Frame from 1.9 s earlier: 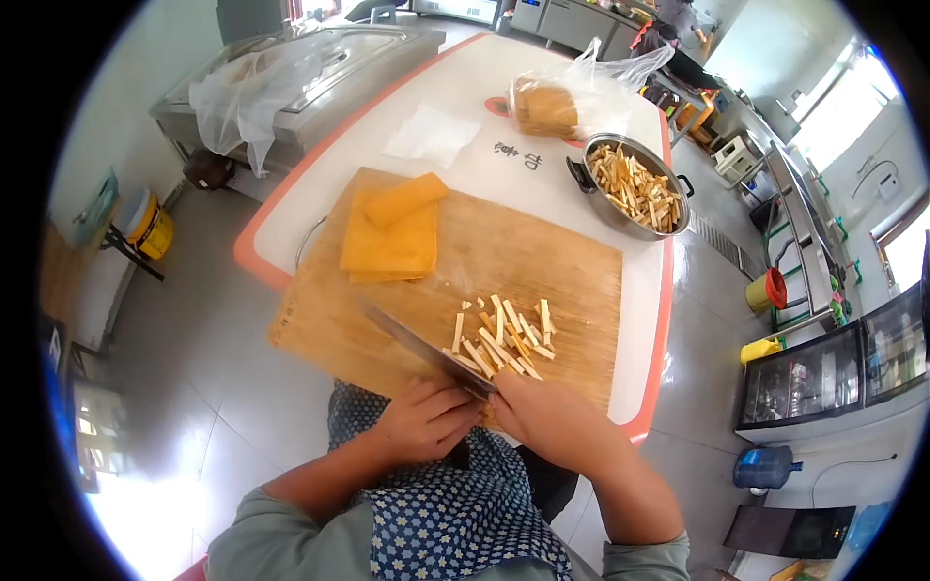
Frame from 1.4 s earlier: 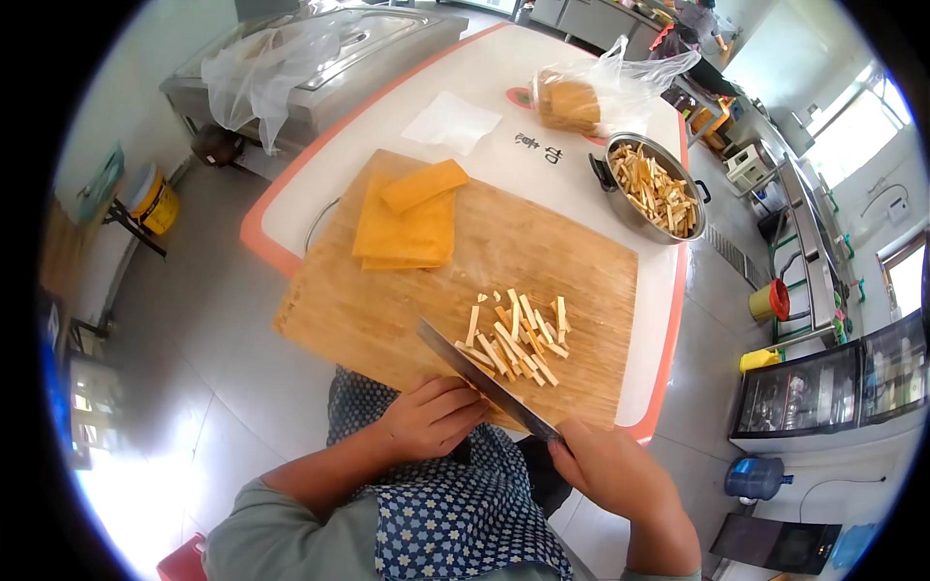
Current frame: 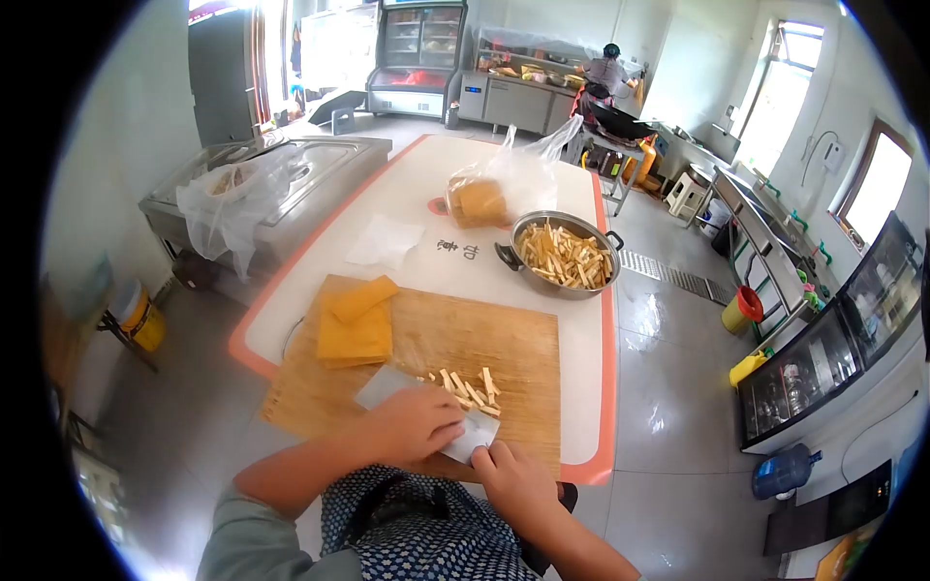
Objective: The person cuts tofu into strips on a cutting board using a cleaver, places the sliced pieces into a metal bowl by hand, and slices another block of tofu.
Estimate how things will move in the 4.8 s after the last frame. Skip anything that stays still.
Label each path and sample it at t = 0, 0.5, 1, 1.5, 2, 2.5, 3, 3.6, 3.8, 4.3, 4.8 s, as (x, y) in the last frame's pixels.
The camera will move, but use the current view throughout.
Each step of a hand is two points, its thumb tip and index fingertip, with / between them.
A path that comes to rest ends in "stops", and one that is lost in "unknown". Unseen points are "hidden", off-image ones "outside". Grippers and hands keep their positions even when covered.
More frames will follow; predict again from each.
steel cleaver: (453, 428) (532, 381) (520, 408) (458, 414) (556, 338) (614, 255) (645, 271) (636, 343) (631, 349) (618, 360) (530, 374)
bunch of tofu strips: (465, 389) (451, 405) (459, 403) (451, 382) (552, 294) (578, 249) (568, 256) stops
left hand: (453, 434)/(457, 419) (422, 419)/(392, 360) (454, 424)/(427, 369) (468, 391)/(444, 356) (567, 315)/(569, 288) (600, 240)/(604, 225) (585, 249)/(579, 235) (577, 270)/(570, 251) (557, 248)/(557, 236) (537, 263)/(530, 262) (366, 321)/(359, 302)
right hand: (485, 471)/(482, 458) (549, 443)/(557, 437) (539, 456)/(547, 454) (463, 451)/(470, 449) (552, 372)/(560, 374) (598, 270)/(606, 274) (636, 298)/(642, 304) (628, 387)/(635, 389) (624, 396)/(630, 399) (611, 413)/(618, 413) (529, 423)/(541, 418)

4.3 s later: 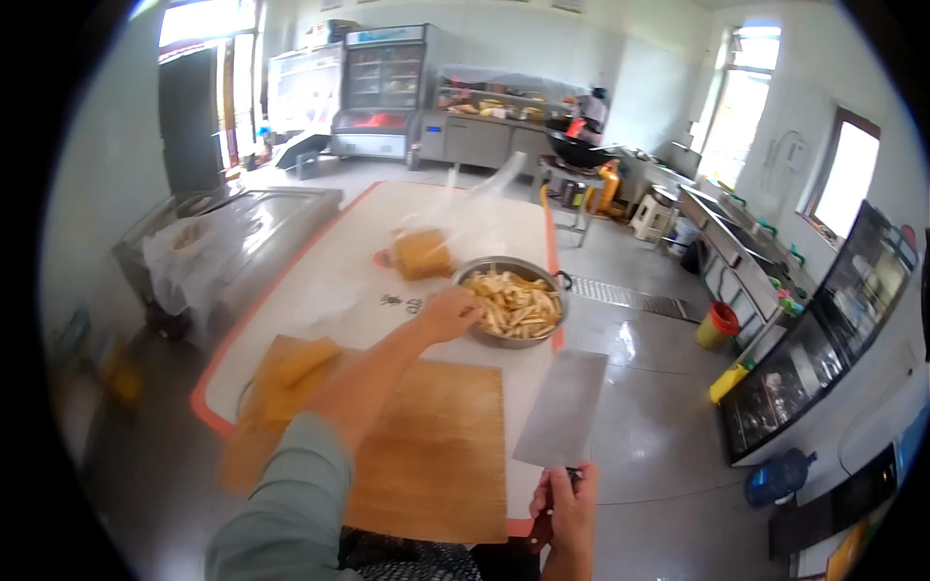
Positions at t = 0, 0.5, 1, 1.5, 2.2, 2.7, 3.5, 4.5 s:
steel cleaver: (562, 414) (469, 434) (470, 433) (471, 430) (472, 432) (473, 432) (473, 432) (440, 440)
narrow orange tofu block: (305, 362) (305, 362) (318, 352) (320, 378) (382, 477) (390, 476) (387, 481) (403, 487)
left hand: (478, 315)/(472, 314) (307, 385)/(300, 366) (342, 357)/(326, 333) (301, 346)/(321, 334) (403, 458)/(410, 458) (406, 465)/(406, 453) (407, 492)/(410, 468) (413, 511)/(414, 487)
right hand: (558, 470)/(567, 467) (472, 483)/(485, 477) (473, 483)/(488, 480) (474, 485)/(487, 481) (474, 487)/(486, 483) (475, 486)/(485, 481) (476, 485)/(486, 483) (479, 510)/(490, 485)

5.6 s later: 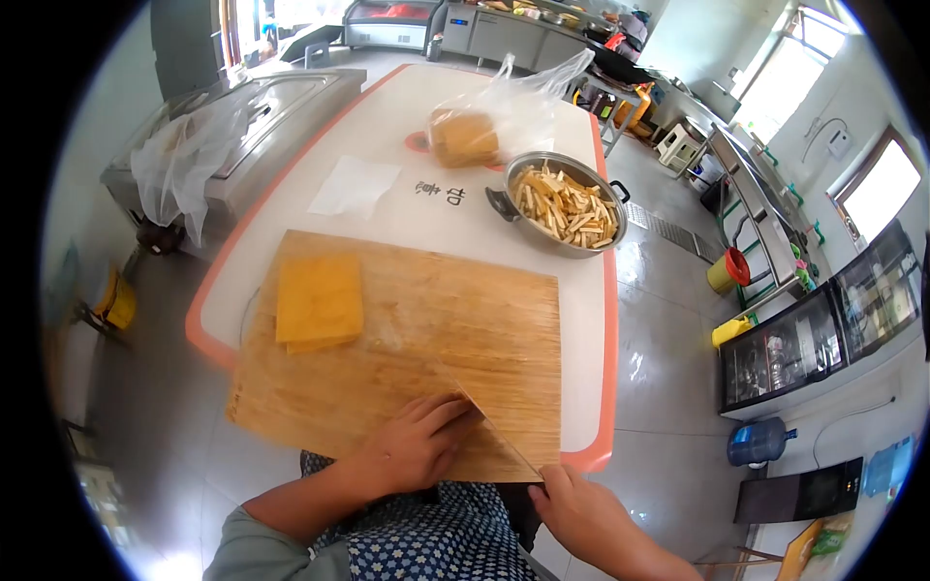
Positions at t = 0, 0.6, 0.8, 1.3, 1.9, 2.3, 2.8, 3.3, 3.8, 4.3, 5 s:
steel cleaver: (491, 423) (463, 364) (492, 337) (357, 429) (464, 384) (496, 369) (519, 357) (482, 420) (495, 426) (453, 357) (473, 394)
narrow orange tofu block: (453, 417) (456, 425) (452, 425) (454, 425) (466, 431) (462, 430) (459, 424) (453, 417) (459, 415) (456, 420) (452, 420)
right hand: (530, 494)/(549, 481) (511, 418)/(525, 415) (525, 409)/(537, 405) outside/(420, 483) unknown

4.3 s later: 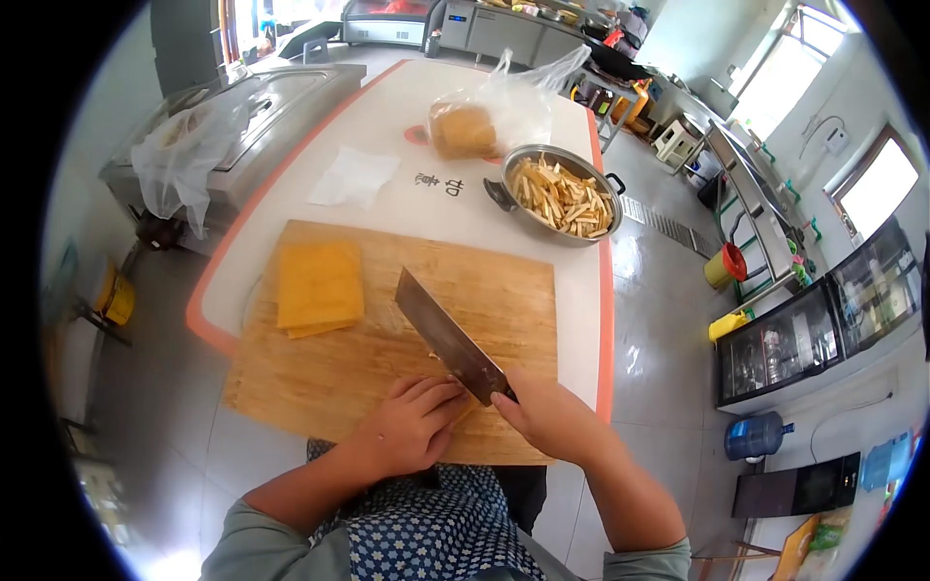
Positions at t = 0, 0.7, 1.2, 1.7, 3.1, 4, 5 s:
steel cleaver: (452, 340) (471, 376) (477, 390) (464, 333) (457, 381) (469, 365) (469, 356)
right hand: (497, 399)/(515, 394) (519, 447)/(543, 443) (525, 456)/(546, 451) (511, 406)/(533, 406) (505, 447)/(529, 441) (519, 437)/(542, 431) (522, 423)/(541, 416)

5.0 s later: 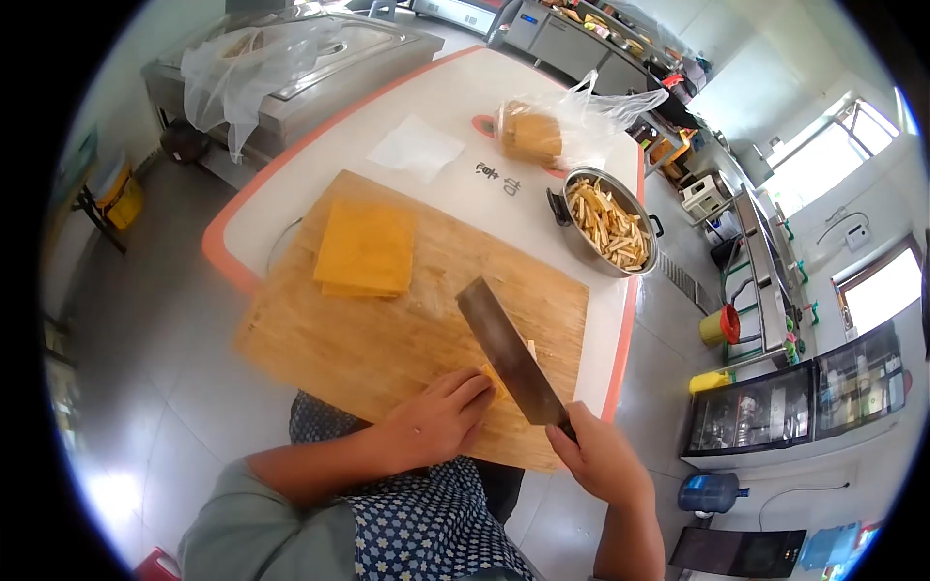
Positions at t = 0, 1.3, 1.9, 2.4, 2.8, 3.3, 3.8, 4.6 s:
steel cleaver: (511, 356) (481, 332) (505, 378) (506, 336) (499, 372) (511, 348) (479, 355) (475, 354)
right hand: (550, 430)/(566, 426) (521, 402)/(540, 401) (542, 448)/(562, 447) (544, 413)/(559, 408) (537, 442)/(558, 441) (548, 424)/(568, 427) (517, 426)/(539, 425) (520, 424)/(539, 421)

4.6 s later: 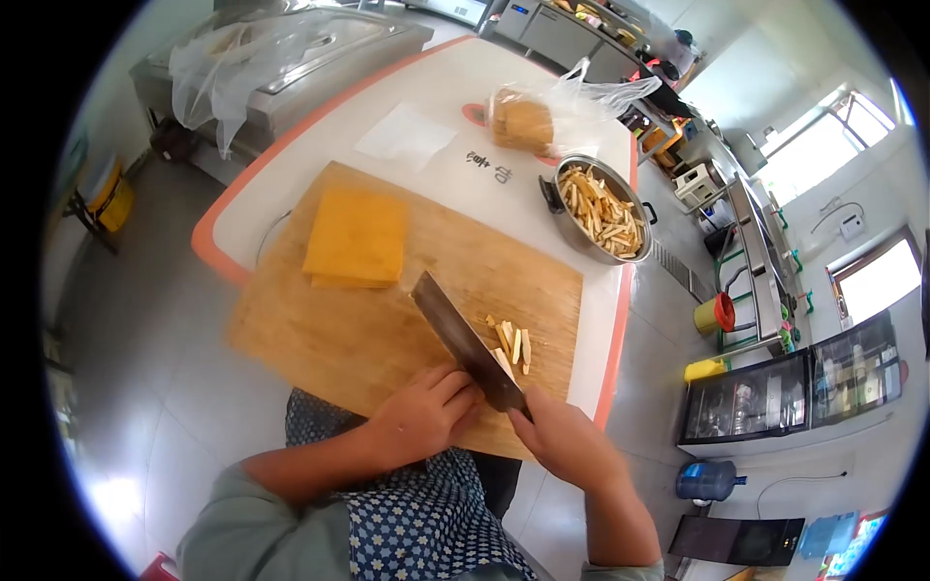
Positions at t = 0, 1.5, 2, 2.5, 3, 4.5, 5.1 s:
steel cleaver: (468, 344) (530, 318) (494, 365) (470, 320) (492, 370) (494, 357) (484, 311)
right hand: (516, 415)/(534, 411) (556, 396)/(570, 394) (530, 444)/(547, 439) (511, 399)/(530, 397) (531, 444)/(547, 439) (534, 436)/(554, 434) (514, 395)/(532, 395)

